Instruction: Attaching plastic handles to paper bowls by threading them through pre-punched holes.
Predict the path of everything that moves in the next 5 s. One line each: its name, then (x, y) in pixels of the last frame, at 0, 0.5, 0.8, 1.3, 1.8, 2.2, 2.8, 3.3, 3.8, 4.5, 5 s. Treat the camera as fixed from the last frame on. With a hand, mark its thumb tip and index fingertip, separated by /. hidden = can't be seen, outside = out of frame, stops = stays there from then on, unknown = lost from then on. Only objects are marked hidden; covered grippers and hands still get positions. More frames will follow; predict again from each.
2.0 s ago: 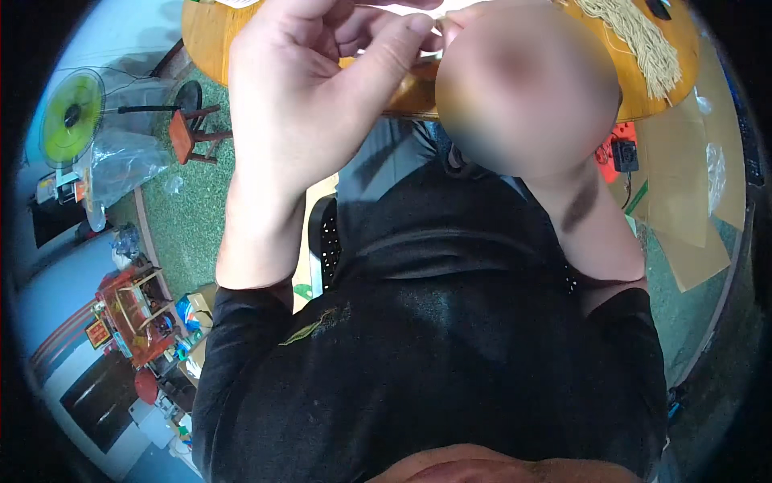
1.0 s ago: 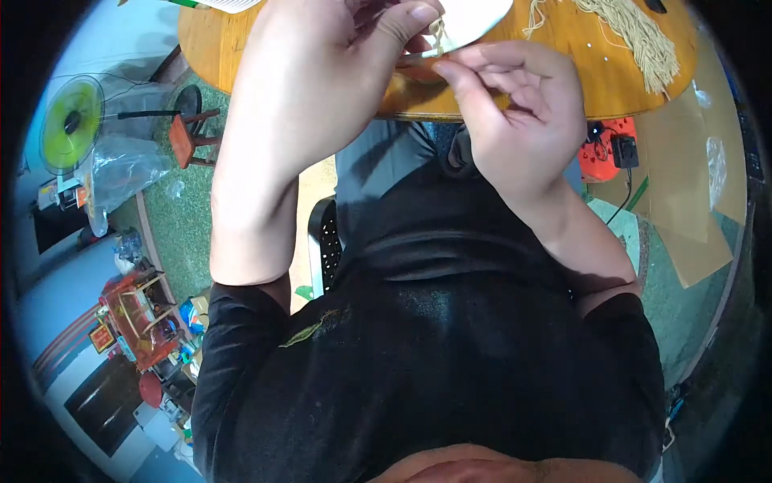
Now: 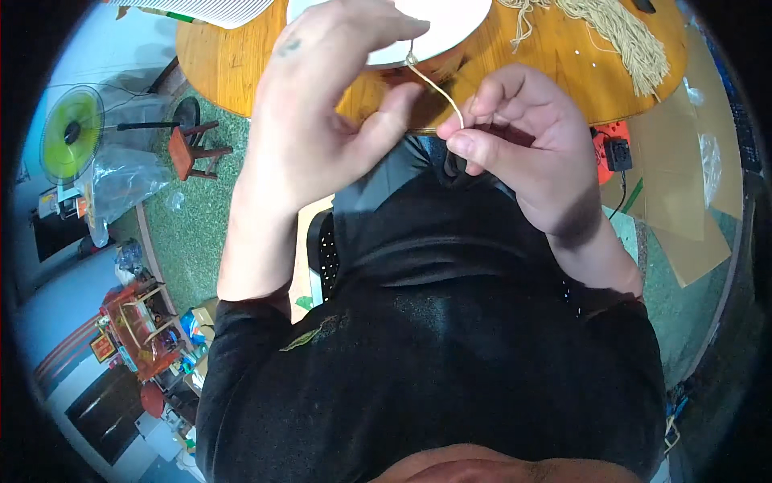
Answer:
orange paper bowl with white interior: (416, 18) outside (431, 29) (376, 11) (377, 18) (367, 57) (360, 27) (360, 27) (360, 27) (386, 47) (387, 56)
beige string handle: (439, 92) (433, 130) (471, 135) (510, 93) (557, 17) (517, 28) (496, 48) (437, 105) (445, 102) (470, 99) (463, 104)
left hand: (413, 76)/(424, 35) (412, 73)/(412, 61) (353, 94)/(366, 87) (291, 70)/(306, 21) (402, 92)/(400, 65) (293, 88)/(302, 55) (421, 87)/(438, 60) (431, 179)/(448, 146) (441, 205)/(446, 175) (404, 138)/(421, 95) (398, 127)/(416, 98)
right hand: (463, 141)/(474, 113) (445, 214)/(510, 177) (521, 165)/(508, 132) (617, 225)/(615, 218) unknown

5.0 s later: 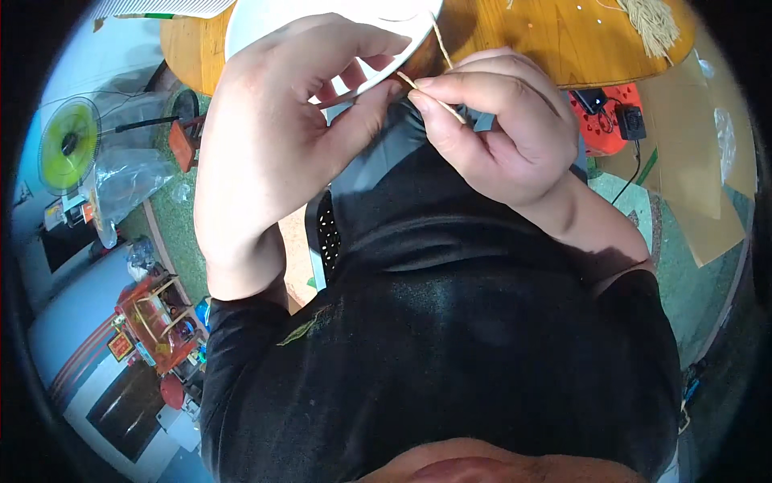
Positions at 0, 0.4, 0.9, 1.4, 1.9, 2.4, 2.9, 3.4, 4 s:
orange paper bowl with white interior: (350, 12) (348, 12) (359, 14) (362, 12) (384, 12) (389, 7) outside outside outside
beige string handle: (446, 57) (442, 58) (445, 57) (445, 56) (439, 49) outside (430, 29) (415, 22) (424, 5)
left hand: (372, 90)/(389, 54) (371, 92)/(388, 54) (389, 114)/(406, 53) (374, 101)/(389, 47) (360, 64)/(386, 43) (397, 57)/(397, 39) (390, 48)/(390, 43) (397, 41)/(389, 28) (409, 53)/(449, 24)
right hand: (427, 96)/(434, 83) (423, 95)/(427, 79) (424, 96)/(432, 84) (420, 95)/(429, 79) (411, 97)/(423, 81) (485, 44)/(491, 22) (497, 60)/(534, 56) (415, 29)/(470, 14) (446, 32)/(475, 13)

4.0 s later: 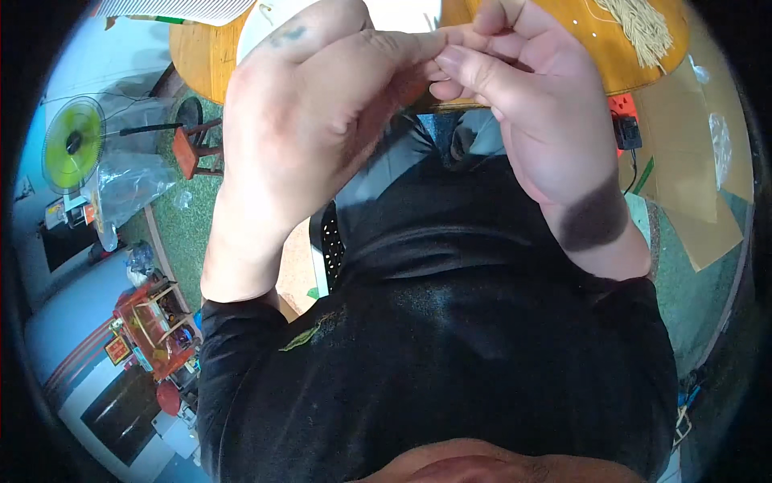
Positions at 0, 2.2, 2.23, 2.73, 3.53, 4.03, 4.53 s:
orange paper bowl with white interior: (392, 14) (387, 37) (386, 34) (362, 41) (382, 10) (382, 28) (372, 30)
beige string handle: (432, 24) (398, 28) (399, 26) (381, 17) outside outside (458, 12)
left hand: (417, 68)/(455, 43) (385, 5)/(368, 12) (382, 1)/(365, 9) (335, 22)/outside outside (454, 28)/(445, 2) (474, 37)/(474, 7)
right hand: (451, 50)/(477, 31) (434, 79)/(417, 73) (431, 75)/(415, 67) (428, 17)/(414, 10) (438, 3)/(429, 12) (483, 23)/(467, 20) (489, 29)/(476, 6)

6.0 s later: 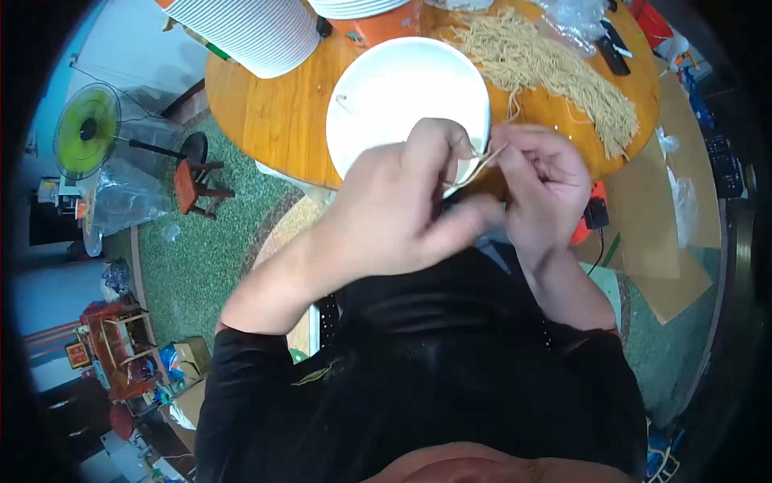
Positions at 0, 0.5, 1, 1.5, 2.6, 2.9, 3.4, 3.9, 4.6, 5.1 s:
orange paper bowl with white interior: (404, 106) (468, 113) outside hidden hidden hidden hidden hidden hidden hidden
beige string handle: (480, 163) (418, 127) hidden hidden hidden hidden hidden hidden hidden hidden
orange paper bowl with white interior: hidden outside outside outside outside outside outside outside outside (415, 109)
left hand: (472, 188)/(463, 151) (462, 176)/(469, 123) (425, 97)/(389, 50) (415, 133)/(402, 115) (413, 113)/(402, 104) (340, 14)/(352, 26) (340, 20)/(358, 30) (340, 20)/(354, 29) (397, 38)/outside (314, 50)/(296, 21)
right hand: (508, 156)/(513, 135) (569, 193)/(536, 102) unknown

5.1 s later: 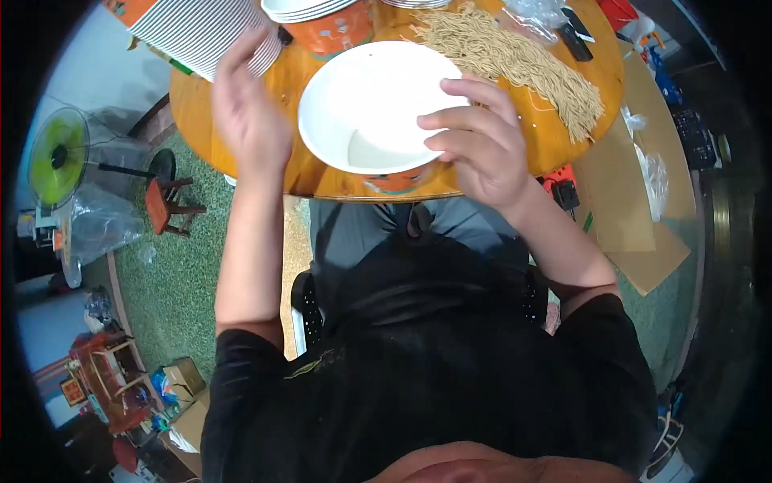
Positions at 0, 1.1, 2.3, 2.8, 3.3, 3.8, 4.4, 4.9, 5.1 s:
orange paper bowl with white interior: (384, 111) (352, 102) stops
beige string handle: hidden (469, 123) (486, 111) (472, 131) (474, 129) (462, 137) (410, 308) (431, 264) (411, 195)
left hand: (285, 60)/(266, 31) (410, 213)/(412, 204) (476, 130)/(468, 121) (464, 144)/(461, 141) (469, 135)/(466, 140) (431, 184)/(434, 179) (324, 276)/(315, 262) (386, 210)/(378, 211) (360, 182)/(349, 180)
right hand: (440, 145)/(438, 139) (484, 120)/(486, 116) (515, 107)/(508, 96) (483, 129)/(481, 124) (483, 132)/(480, 128) (494, 91)/(493, 87) (474, 94)/(466, 80) (402, 215)/(401, 212) (416, 197)/(421, 197)

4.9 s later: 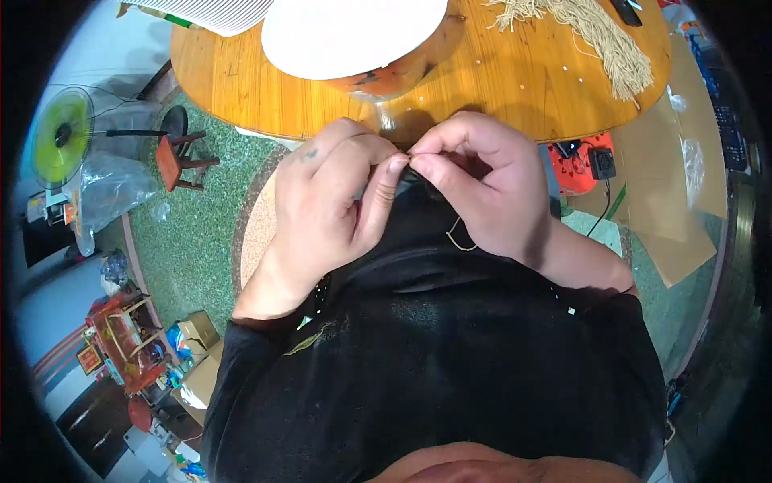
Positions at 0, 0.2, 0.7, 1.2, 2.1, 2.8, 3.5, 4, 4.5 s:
orange paper bowl with white interior: (358, 34) (358, 34) (374, 54) (380, 58) (378, 63) (377, 43) (393, 28) (390, 34) (402, 69)
beige string handle: (454, 229) (432, 139) (432, 96) (455, 97) (415, 68) (403, 67) (444, 75) (436, 48) (518, 121)
left hand: (398, 158)/(388, 159) (362, 121)/(346, 118) (389, 88)/(392, 64) (401, 84)/(406, 71) (409, 56)/(421, 55) (368, 30)/(364, 29) (401, 61)/(423, 48) (389, 66)/(398, 47) (426, 65)/(420, 67)
right hand: (419, 165)/(418, 161) (438, 142)/(444, 142) (428, 96)/(435, 93) (437, 85)/(449, 79) (426, 73)/(436, 69) (413, 95)/(419, 90) (469, 87)/(475, 80) (471, 38)/(482, 31) (453, 49)/(459, 40)

